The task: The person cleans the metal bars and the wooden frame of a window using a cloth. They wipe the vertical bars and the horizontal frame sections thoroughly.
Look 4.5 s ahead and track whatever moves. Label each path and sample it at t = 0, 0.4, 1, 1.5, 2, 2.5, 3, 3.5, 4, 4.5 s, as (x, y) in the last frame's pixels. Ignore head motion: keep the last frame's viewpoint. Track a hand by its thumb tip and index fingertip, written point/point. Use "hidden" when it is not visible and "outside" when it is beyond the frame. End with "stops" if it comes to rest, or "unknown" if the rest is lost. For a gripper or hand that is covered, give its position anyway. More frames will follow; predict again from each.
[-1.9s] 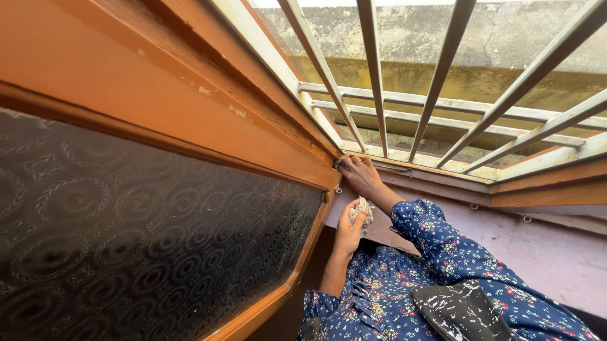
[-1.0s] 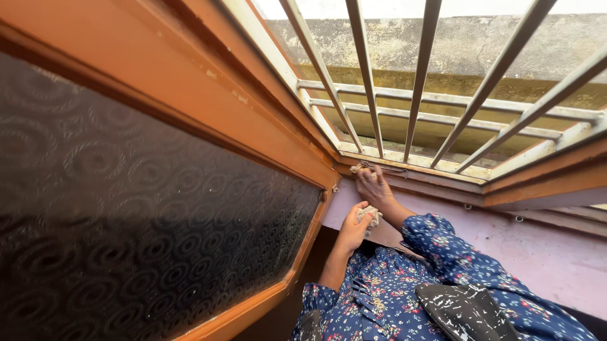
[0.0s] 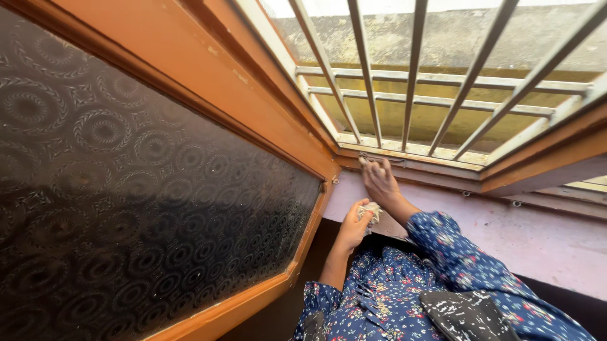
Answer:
off-white cleaning cloth: (370, 213) (396, 221) (377, 194) (422, 202) (420, 194) (431, 203) (430, 201) (408, 190) (394, 194) (406, 188)
metal window stay hook: (389, 160) (389, 160) (389, 160) (389, 160) (389, 160) (389, 172) (348, 169) (322, 180) stops
left hand: (372, 212)/(371, 202) (396, 219)/(396, 209) (370, 203)/(369, 200) (399, 201)/(401, 194) (417, 192)/(419, 186) (381, 166)/(384, 163) (352, 172)/(351, 168) (342, 179)/(354, 176) (351, 185)/(358, 182) (351, 197)/(358, 194)
right hand: (370, 177)/(368, 162) (404, 188)/(406, 174) (388, 180)/(387, 165) (445, 198)/(452, 188) (419, 211)/(426, 189) (443, 215)/(446, 205) (443, 194)/(432, 185) (366, 174)/(355, 160) (395, 174)/(393, 157) (368, 166)/(369, 159)

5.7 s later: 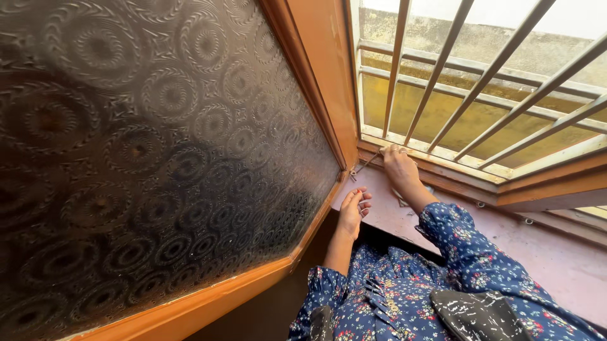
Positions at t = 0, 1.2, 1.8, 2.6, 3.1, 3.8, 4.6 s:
off-white cleaning cloth: (399, 194) (409, 177) (407, 179) (390, 173) (395, 183) (430, 183) (454, 201)
left hand: (359, 193)/(365, 190) (357, 199)/(363, 197) (344, 209)/(349, 204) (364, 205)/(369, 201) (374, 200)/(379, 196) (400, 197)/(405, 195) (410, 201)/(416, 199)
right hand: (393, 160)/(391, 148) (367, 153)/(365, 139) (373, 153)/(370, 135) (400, 167)/(401, 148) (397, 163)/(396, 141) (433, 179)/(439, 159) (473, 195)/(484, 181)

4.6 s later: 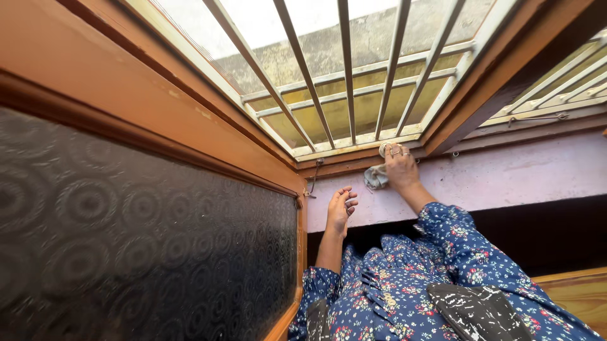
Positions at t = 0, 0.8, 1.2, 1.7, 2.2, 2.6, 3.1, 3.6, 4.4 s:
off-white cleaning cloth: (377, 174) (382, 175) (382, 175) (385, 175) (371, 178) (381, 173) (380, 167) (388, 169) (402, 168)
left hand: (346, 194)/(350, 189) (346, 194)/(350, 189) (341, 196)/(345, 191) (340, 197)/(344, 193) (333, 202)/(338, 198) (355, 201)/(359, 197) (363, 199)/(368, 196) (357, 190)/(361, 186) (389, 187)/(384, 178)
right hand: (388, 161)/(389, 146) (402, 155)/(402, 142) (392, 157)/(389, 143) (405, 152)/(404, 140) (376, 164)/(374, 164) (393, 161)/(393, 155) (353, 168)/(351, 159) (410, 153)/(412, 144) (419, 169)/(416, 158)

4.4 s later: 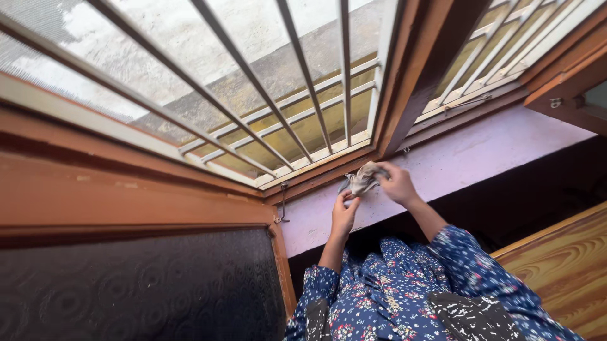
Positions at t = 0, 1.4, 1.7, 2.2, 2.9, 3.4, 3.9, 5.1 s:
off-white cleaning cloth: (364, 178) (365, 159) (363, 156) (378, 125) (360, 149) (368, 104) (366, 147) (361, 130)
left hand: (359, 199)/(352, 191) (360, 165)/(363, 149) (370, 159)/(364, 149) (406, 137)/(409, 130) (377, 165)/(377, 158) (394, 90)/(388, 89) (382, 153)/(383, 141) (372, 146)/(374, 124)
right hand: (378, 176)/(373, 166) (405, 196)/(406, 192) (403, 199)/(403, 197) (401, 193)/(400, 191) (414, 198)/(413, 197) (414, 198)/(412, 198) (418, 208)/(414, 205) (384, 184)/(381, 182)

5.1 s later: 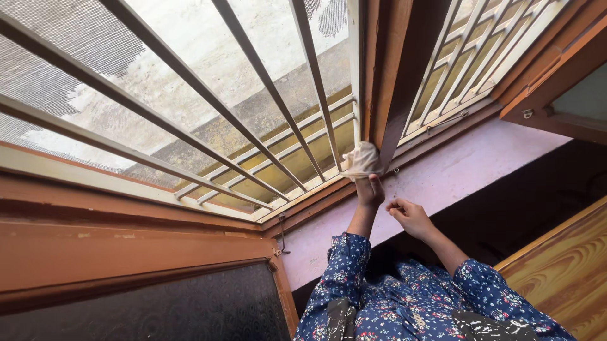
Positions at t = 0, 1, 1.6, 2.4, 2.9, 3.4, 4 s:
off-white cleaning cloth: (361, 161) (370, 191) (371, 188) (371, 184) (370, 226) (375, 227) (313, 237)
left hand: (373, 175)/(373, 154) (384, 192)/(374, 197) (379, 200)/(377, 186) (377, 196)/(375, 186) (372, 206)/(369, 215) (365, 227)/(371, 228) (316, 257)/(320, 250)
right hand: (391, 211)/(388, 210) (430, 227)/(422, 222) (440, 234)/(430, 228) (446, 228)/(437, 223) (428, 229)/(425, 223) (384, 230)/(379, 217) (323, 249)/(314, 243)

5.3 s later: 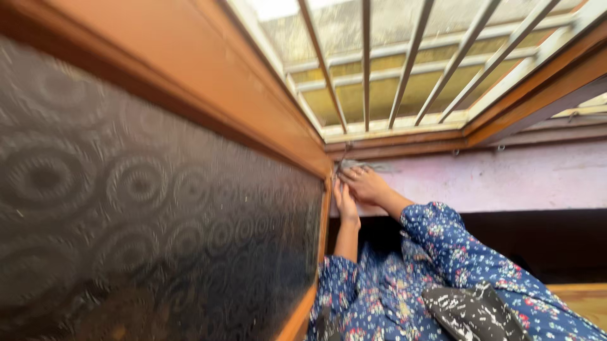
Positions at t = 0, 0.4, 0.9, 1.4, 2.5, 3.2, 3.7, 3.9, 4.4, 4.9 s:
off-white cleaning cloth: (353, 166) (372, 165) (378, 190) (379, 175) (373, 175) (379, 175) (386, 175) (359, 164) (363, 167) (389, 170)
metal window stay hook: (341, 159) (339, 162) (348, 164) (351, 155) (345, 161) (337, 143) (342, 146) (336, 152) stops
left hand: (345, 187)/(338, 178) (344, 187)/(336, 178) (350, 180)/(351, 174) (354, 161)/(350, 154) (353, 178)/(346, 171) (350, 134)/(331, 132) (353, 140)/(341, 134) (344, 162)/(345, 154) (343, 195)/(344, 189) (341, 198)/(345, 193)
right hand: (350, 191)/(341, 176) (372, 183)/(367, 169) (372, 210)/(371, 199) (349, 191)/(343, 179) (357, 198)/(349, 187) (356, 198)/(352, 190) (365, 187)/(358, 174) (361, 174)/(359, 160) (348, 182)/(338, 169) (392, 177)/(392, 170)

